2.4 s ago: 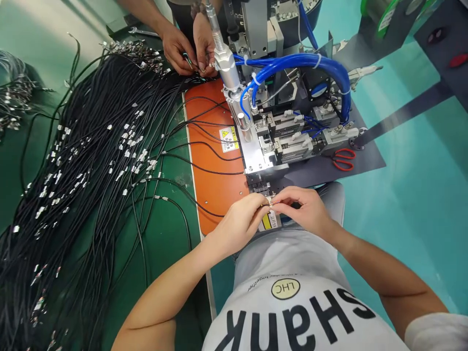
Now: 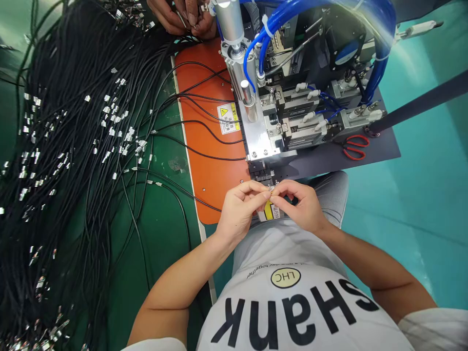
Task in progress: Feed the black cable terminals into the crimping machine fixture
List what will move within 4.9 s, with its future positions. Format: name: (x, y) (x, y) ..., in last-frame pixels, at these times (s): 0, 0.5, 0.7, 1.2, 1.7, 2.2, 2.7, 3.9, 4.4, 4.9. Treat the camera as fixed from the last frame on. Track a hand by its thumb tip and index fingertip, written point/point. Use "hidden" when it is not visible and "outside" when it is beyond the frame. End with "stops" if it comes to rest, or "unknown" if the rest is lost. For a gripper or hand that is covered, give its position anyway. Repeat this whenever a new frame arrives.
black cable with stripped wire ends: (195, 198) (196, 198) (196, 199) (196, 199) (199, 201) (202, 191) (203, 178) stops
left hand: (271, 193)/(267, 194) (272, 194)/(268, 193) (271, 193)/(268, 192) (270, 193)/(267, 193) (274, 195)/(269, 193) (269, 193)/(271, 184) (256, 178)/(265, 173) stops
right hand: (272, 196)/(274, 200) (272, 196)/(273, 200) (273, 195)/(273, 200) (275, 194)/(273, 194) (276, 191)/(276, 194) (279, 184)/(280, 187) (274, 169)/(275, 172) (277, 170)/(277, 172) (274, 168)/(277, 171) (272, 166)/(273, 169)

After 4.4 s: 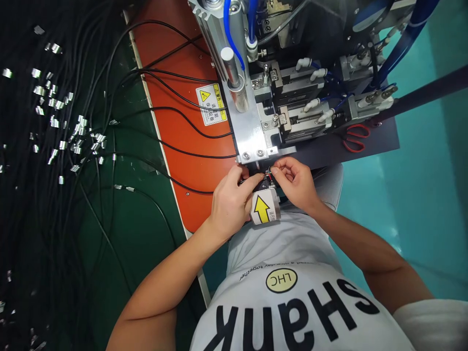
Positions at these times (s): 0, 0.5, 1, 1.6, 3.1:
black cable with stripped wire ends: (183, 186) (182, 186) (183, 188) (181, 187) (157, 184)
left hand: (250, 186)/(263, 177) (251, 187)/(264, 177) (253, 185)/(259, 177) (253, 190)/(260, 179) (230, 214)/(242, 194)
right hand: (271, 170)/(274, 174) (269, 169)/(270, 171) (274, 173)/(276, 177) (275, 175)/(274, 178) (297, 186)/(288, 189)

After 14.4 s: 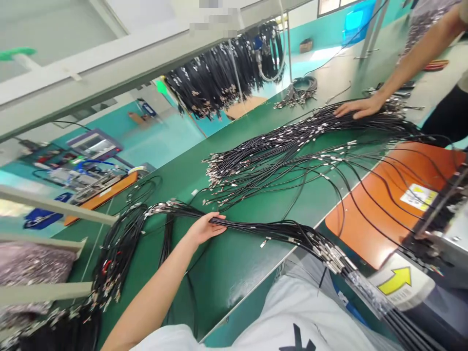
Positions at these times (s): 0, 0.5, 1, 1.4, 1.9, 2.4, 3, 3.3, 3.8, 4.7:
black cable with stripped wire ends: hidden hidden (376, 204) (371, 191) (367, 196) (366, 195) (364, 198) (369, 196) stops
bundle of black cables: (292, 232) (285, 223) (233, 238) (281, 264) stops
left hand: (219, 210)/(221, 212) (188, 186)/(193, 184) (285, 181)/(287, 174) (401, 241)/(420, 239) (396, 241)/(410, 239) (387, 235)/(415, 239) (384, 235)/(414, 238) (388, 235)/(415, 233) (387, 240)/(407, 237) (394, 246)/(406, 239)

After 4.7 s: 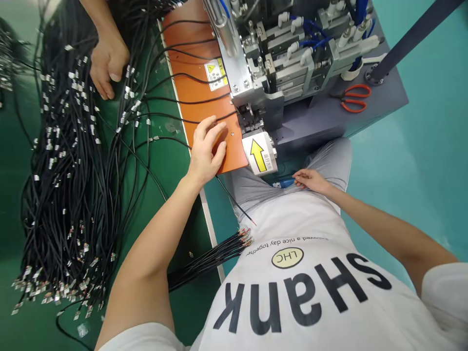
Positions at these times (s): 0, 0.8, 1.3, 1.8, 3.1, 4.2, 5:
black cable with stripped wire ends: (229, 194) (185, 124) (192, 120) (194, 121) (188, 124) stops
left hand: (226, 145)/(227, 128) (232, 130)/(234, 128) (242, 118)/(248, 116) (245, 122)/(249, 127) (243, 91)/(246, 106) (249, 100)/(253, 110) (250, 102)/(249, 106)
right hand: (295, 177)/(294, 178) (246, 127)/(245, 117) (260, 114)/(260, 114) (261, 112)/(260, 117) (249, 116)/(253, 121) (251, 98)/(258, 102) (254, 104)/(259, 111)

